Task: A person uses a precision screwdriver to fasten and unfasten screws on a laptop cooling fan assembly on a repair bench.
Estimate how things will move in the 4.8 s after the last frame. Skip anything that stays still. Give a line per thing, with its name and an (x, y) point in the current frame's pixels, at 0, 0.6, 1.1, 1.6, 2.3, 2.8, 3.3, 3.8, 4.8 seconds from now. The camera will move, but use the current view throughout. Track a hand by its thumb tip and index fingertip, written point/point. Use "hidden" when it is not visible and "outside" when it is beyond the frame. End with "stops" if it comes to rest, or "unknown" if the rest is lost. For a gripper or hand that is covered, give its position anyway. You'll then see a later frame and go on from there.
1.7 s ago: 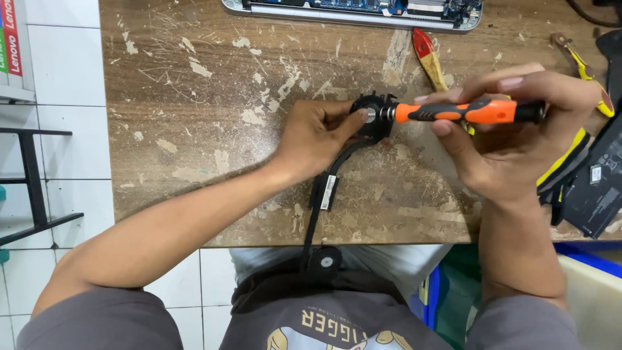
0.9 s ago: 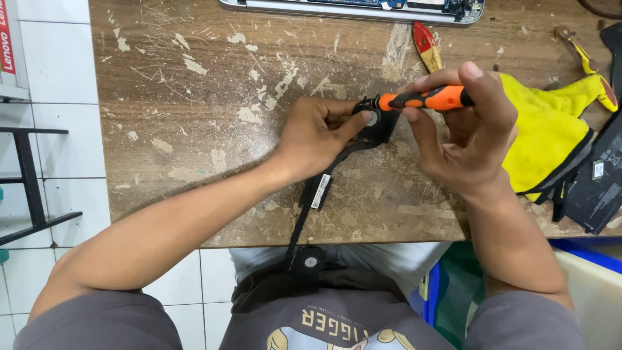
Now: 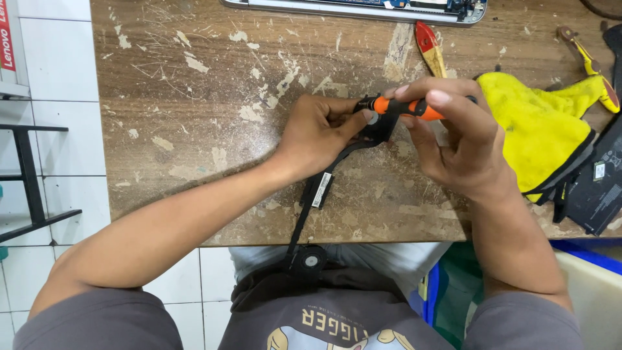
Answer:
orange and black precision screwdriver: (408, 107) (403, 104) (394, 107) (393, 100) (390, 102) (481, 95) (425, 99) (452, 73) (430, 101)
black laptop dual cooling fan assembly: (319, 188) (320, 188) (320, 187) (321, 187) (324, 188) (326, 189) (326, 194) (315, 156) (299, 62)
left hand: (371, 117)/(376, 107) (371, 114)/(377, 113) (370, 114)/(378, 112) (377, 109)/(361, 137) (370, 111)/(360, 135) (377, 116)/(383, 107) (381, 124)/(377, 124) (343, 122)/(379, 93) (361, 98)/(371, 83)
right hand: (410, 115)/(435, 99) (396, 104)/(424, 85) (397, 116)/(394, 85) (371, 113)/(404, 76) (365, 115)/(400, 93) (451, 78)/(559, 44) (393, 104)/(389, 109) (417, 81)/(418, 91) (400, 128)/(396, 107)

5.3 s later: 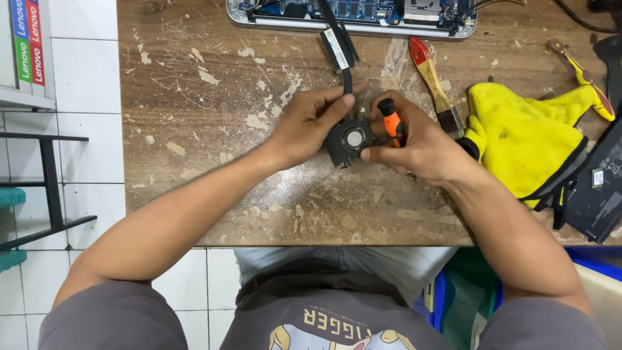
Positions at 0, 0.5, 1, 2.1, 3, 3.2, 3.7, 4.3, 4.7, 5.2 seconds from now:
orange and black precision screwdriver: (393, 124) (406, 111) (435, 92) (407, 115) (385, 121) (386, 119) (380, 125) (377, 128) stops
black laptop dual cooling fan assembly: (338, 48) (349, 40) (343, 40) (337, 44) (335, 43) (332, 42) (332, 41) (330, 42) (330, 39) (323, 43)
left hand: (351, 93)/(366, 85) (350, 121)/(358, 118) (360, 136)/(355, 113) (359, 134)/(360, 130) (361, 134)/(358, 126) (359, 134)/(358, 129) (356, 135)/(356, 130) stops
right hand: (362, 155)/(369, 121) (375, 132)/(387, 97) (423, 99)/(421, 69) (401, 126)/(436, 91) (369, 127)/(399, 102) (379, 131)/(403, 95) (374, 134)/(392, 107) (356, 137)/(387, 112) (354, 139)/(382, 116) (365, 134)/(382, 118)

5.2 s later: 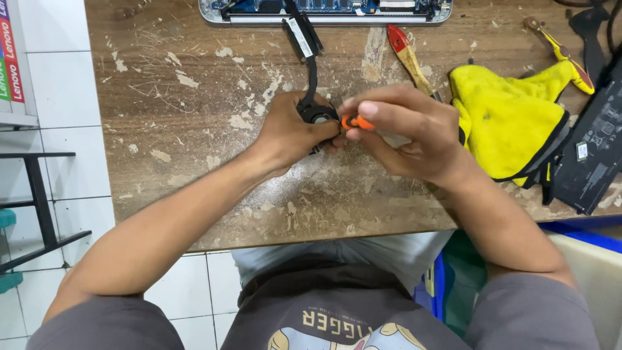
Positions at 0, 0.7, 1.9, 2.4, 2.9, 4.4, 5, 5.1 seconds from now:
orange and black precision screwdriver: (358, 122) (430, 72) (421, 52) (412, 58) (420, 48) (407, 68) (400, 77) (396, 81)
left hand: (347, 127)/(341, 126) (345, 122)/(343, 119) (334, 100)/(325, 97) (341, 100)/(344, 95) (341, 109)/(343, 109) (349, 124)/(347, 117) stops
right hand: (351, 127)/(365, 110) (411, 87)/(475, 44) (415, 54)/(463, 30) (403, 60)/(448, 36) (412, 54)/(468, 12) (396, 84)/(451, 31) (384, 92)/(440, 46) (385, 95)/(436, 50)

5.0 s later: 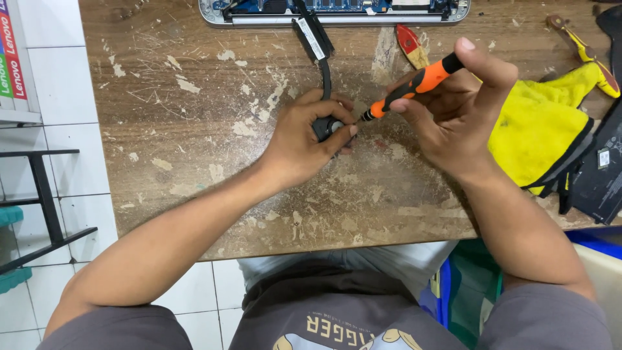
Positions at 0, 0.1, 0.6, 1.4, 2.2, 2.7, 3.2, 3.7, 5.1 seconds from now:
orange and black precision screwdriver: (413, 87) (408, 92) (409, 100) (456, 68) (451, 76) (432, 99) (416, 109) (409, 111) (380, 111)
black laptop dual cooling fan assembly: (314, 38) (314, 38) (314, 39) (317, 36) (321, 45) (320, 46) (322, 47) (322, 47) (325, 53)
left hand: (355, 134)/(354, 126) (355, 134)/(353, 127) (356, 133)/(355, 127) (341, 113)/(350, 107) (348, 120)/(359, 132) (351, 127)/(360, 132) (348, 130)/(357, 135) stops
right hand: (395, 101)/(459, 56) (395, 104)/(455, 62) (389, 116)/(456, 80) (438, 80)/(534, 44) (434, 91)/(516, 55) (412, 112)/(498, 73) (399, 122)/(468, 96) (396, 120)/(460, 98) (377, 125)/(404, 90)

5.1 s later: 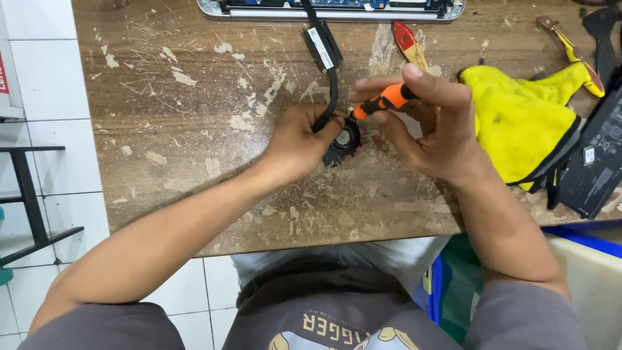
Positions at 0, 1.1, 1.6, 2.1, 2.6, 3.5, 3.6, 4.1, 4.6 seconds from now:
orange and black precision screwdriver: (381, 102) (383, 93) (378, 101) (379, 92) (370, 92) (369, 94) (363, 104) (379, 90) (379, 90)
left hand: (343, 122)/(356, 131) (341, 124)/(346, 133) (339, 125)/(345, 134) (339, 121)/(344, 132) (339, 114)/(352, 122) (338, 124)/(343, 130) stops
right hand: (377, 117)/(407, 80) (371, 108)/(402, 59) (371, 116)/(391, 65) (357, 118)/(391, 57) (365, 111)/(376, 61) (354, 111)/(370, 52) (352, 113)/(372, 73) (362, 106)/(399, 60) (355, 111)/(394, 50)

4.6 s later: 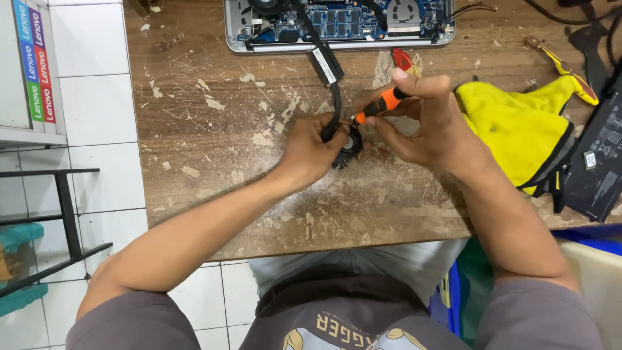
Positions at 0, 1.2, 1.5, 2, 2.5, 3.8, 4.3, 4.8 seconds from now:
orange and black precision screwdriver: (380, 104) (412, 59) (406, 61) (420, 59) (417, 66) (407, 72) stops
left hand: (346, 134)/(353, 140) (344, 121)/(359, 126) (350, 122)/(354, 135) (333, 115)/(353, 123) (346, 123)/(355, 124) (356, 130)/(356, 134) (355, 128)/(354, 133) (355, 126)/(359, 130)
right hand: (360, 123)/(390, 71) (390, 65)/(431, 28) (385, 67)/(421, 31) (396, 68)/(456, 30) (403, 69)/(494, 17) (386, 77)/(438, 32) (387, 78)/(438, 35) (391, 74)/(445, 36)

